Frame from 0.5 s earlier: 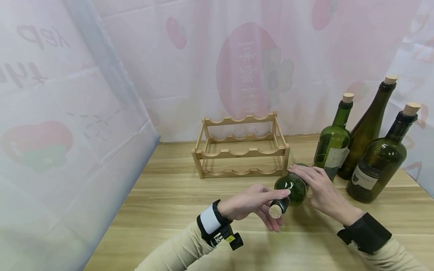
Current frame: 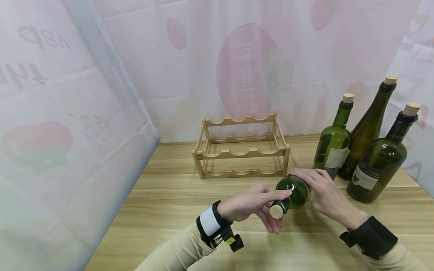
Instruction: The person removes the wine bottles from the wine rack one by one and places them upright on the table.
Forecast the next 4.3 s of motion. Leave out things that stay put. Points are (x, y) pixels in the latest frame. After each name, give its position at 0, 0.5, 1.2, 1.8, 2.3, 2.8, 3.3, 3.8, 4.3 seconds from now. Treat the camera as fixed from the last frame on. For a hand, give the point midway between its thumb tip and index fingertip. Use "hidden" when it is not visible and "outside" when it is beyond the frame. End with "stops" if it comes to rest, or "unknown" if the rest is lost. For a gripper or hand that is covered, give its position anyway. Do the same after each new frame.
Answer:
green wine bottle with cork: (292, 192) (301, 195) (313, 193) (319, 192) (326, 190) (332, 185) (337, 181) (341, 178) (343, 175)
left hand: (283, 202) (291, 203) (299, 198) (303, 196) (308, 189) (314, 179) (320, 170) (327, 162) (333, 157)
right hand: (289, 186) (296, 190) (306, 191) (312, 190) (314, 190) (321, 188) (324, 185) (327, 183) (329, 178)

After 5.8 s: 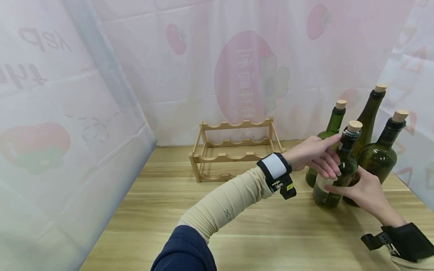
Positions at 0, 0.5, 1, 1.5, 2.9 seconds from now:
left hand: (333, 150) (335, 147) (335, 146) (334, 147) (288, 169)

